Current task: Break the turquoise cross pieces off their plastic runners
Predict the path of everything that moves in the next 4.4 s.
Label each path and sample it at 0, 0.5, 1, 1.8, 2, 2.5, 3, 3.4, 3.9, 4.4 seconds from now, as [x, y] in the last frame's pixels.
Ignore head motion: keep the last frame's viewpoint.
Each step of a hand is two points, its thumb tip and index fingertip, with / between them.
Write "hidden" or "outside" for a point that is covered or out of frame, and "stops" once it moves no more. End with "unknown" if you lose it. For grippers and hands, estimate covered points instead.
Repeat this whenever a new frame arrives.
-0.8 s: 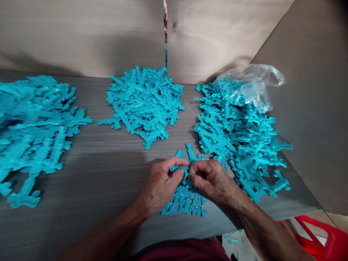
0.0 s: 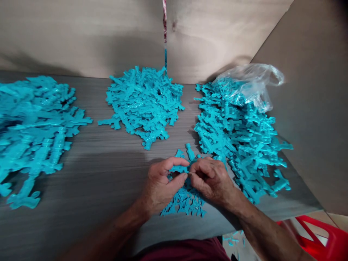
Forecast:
left hand: [182, 174]/[187, 166] [185, 179]/[189, 180] [186, 180]/[191, 180] [184, 175]/[188, 172] [182, 173]/[186, 167] [182, 174]/[186, 168] [180, 173]/[185, 169] stops
right hand: [194, 174]/[195, 181] [196, 178]/[193, 180] [196, 179]/[192, 178] [193, 173]/[191, 178] [191, 172]/[192, 179] [191, 174]/[192, 180] [190, 173]/[192, 180] [191, 174]/[192, 180] [189, 172]/[190, 179] [189, 172]/[188, 178]

